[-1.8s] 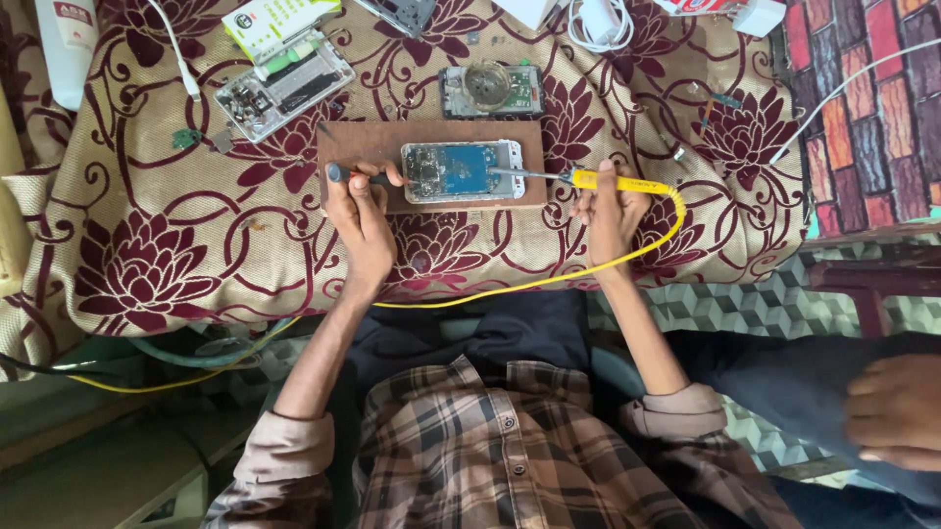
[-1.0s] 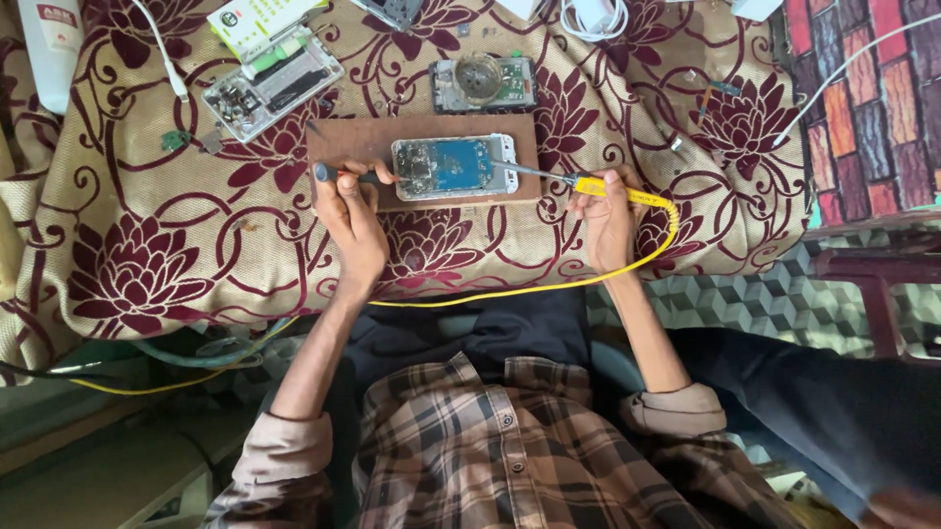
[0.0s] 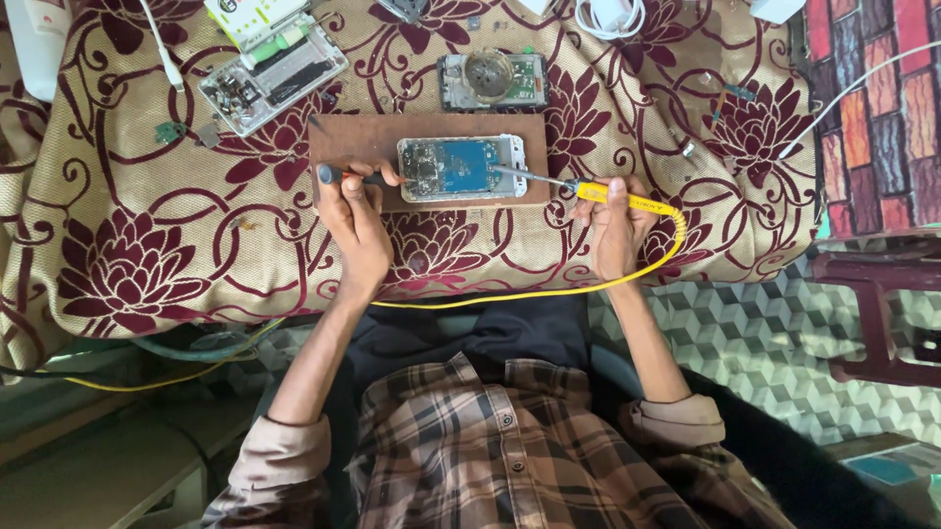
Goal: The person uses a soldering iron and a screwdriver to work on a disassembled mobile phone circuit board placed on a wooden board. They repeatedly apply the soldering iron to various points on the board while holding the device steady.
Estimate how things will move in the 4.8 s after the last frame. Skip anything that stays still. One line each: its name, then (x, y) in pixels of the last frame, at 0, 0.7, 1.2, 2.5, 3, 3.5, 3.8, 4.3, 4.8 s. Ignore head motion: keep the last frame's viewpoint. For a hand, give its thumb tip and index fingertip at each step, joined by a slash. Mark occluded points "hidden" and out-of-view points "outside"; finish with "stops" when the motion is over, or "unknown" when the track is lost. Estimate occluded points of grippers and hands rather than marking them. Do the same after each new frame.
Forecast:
yellow soldering iron: (598, 193) (601, 192) (599, 190) (602, 170) (595, 198) (607, 197) (594, 207) stops
right hand: (619, 182)/(600, 187) (623, 181)/(602, 188) (621, 180)/(600, 187) (617, 152)/(616, 175) (609, 186)/(601, 196) (630, 199)/(612, 193) (610, 199)/(597, 206) (608, 203)/(592, 205) (608, 202)/(590, 205)

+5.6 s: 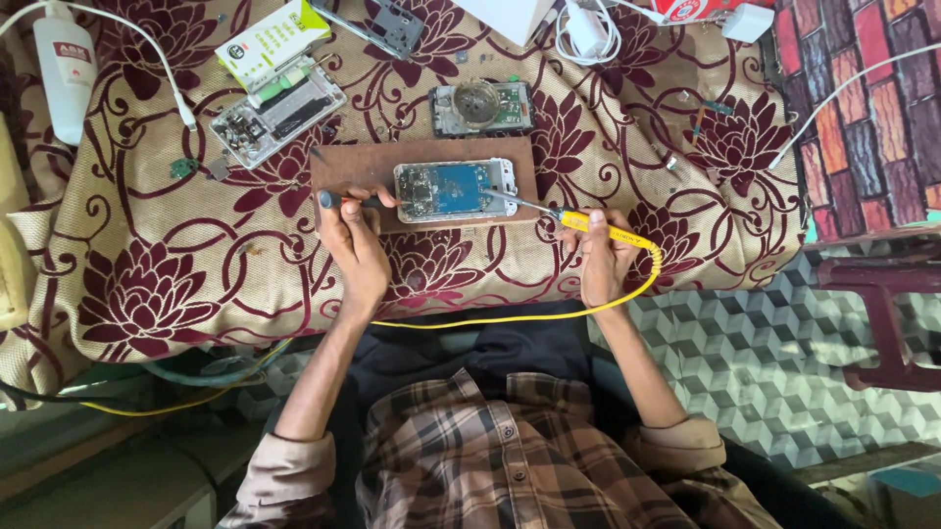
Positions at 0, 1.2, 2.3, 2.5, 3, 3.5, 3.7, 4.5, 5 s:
yellow soldering iron: (581, 222) (578, 220) (579, 218) (578, 218) (580, 219) (592, 215) (595, 214) (590, 196) (548, 131)
right hand: (597, 215)/(582, 222) (594, 213)/(578, 221) (595, 209)/(581, 223) (595, 209)/(579, 219) (597, 209)/(585, 224) (611, 216)/(595, 206) (609, 218)/(598, 201) (606, 195)/(588, 190) (551, 128)/(545, 129)

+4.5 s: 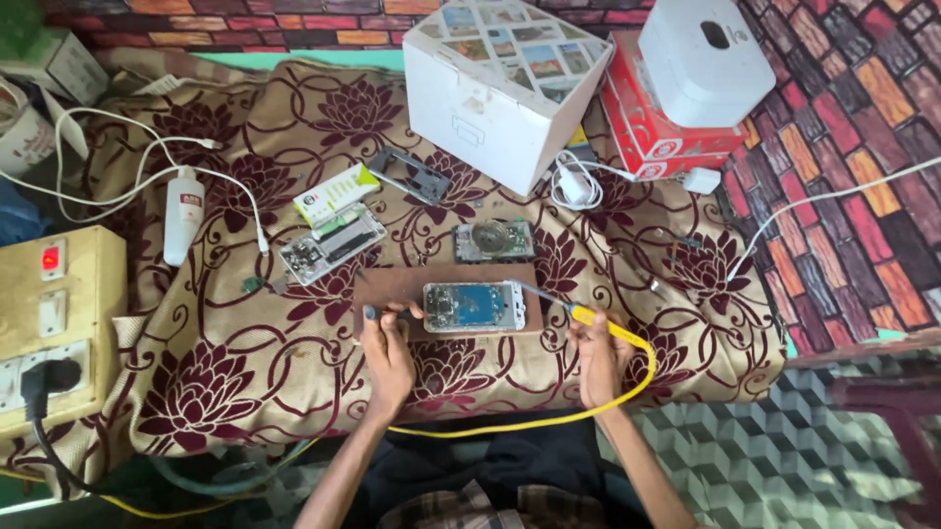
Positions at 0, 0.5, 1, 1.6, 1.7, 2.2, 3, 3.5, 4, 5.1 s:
yellow soldering iron: (588, 317) (548, 264) (537, 275) (529, 280) (535, 276) (521, 270) (528, 268) (528, 270) (532, 275) (591, 339)
right hand: (601, 317)/(586, 312) (550, 263)/(546, 262) (537, 272)/(537, 275) (531, 273)/(532, 277) (534, 275)/(533, 277) (525, 271)/(524, 277) (530, 262)/(530, 267) (525, 265)/(528, 277) (532, 272)/(534, 277) (608, 332)/(594, 330)

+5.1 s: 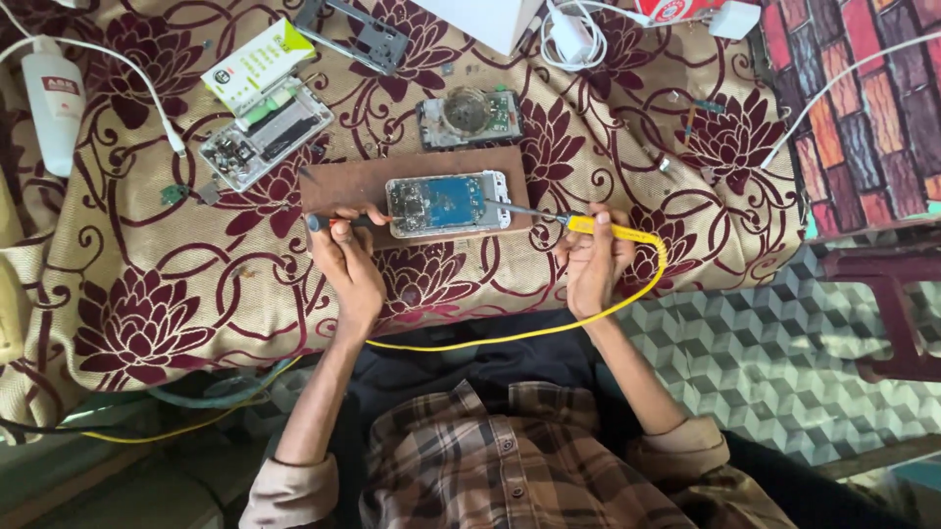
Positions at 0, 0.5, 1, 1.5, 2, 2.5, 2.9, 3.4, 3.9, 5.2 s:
right hand: (607, 216)/(590, 214) (594, 223)/(582, 221) (593, 223)/(581, 220) (594, 224)/(581, 220) (592, 225)/(580, 220) stops

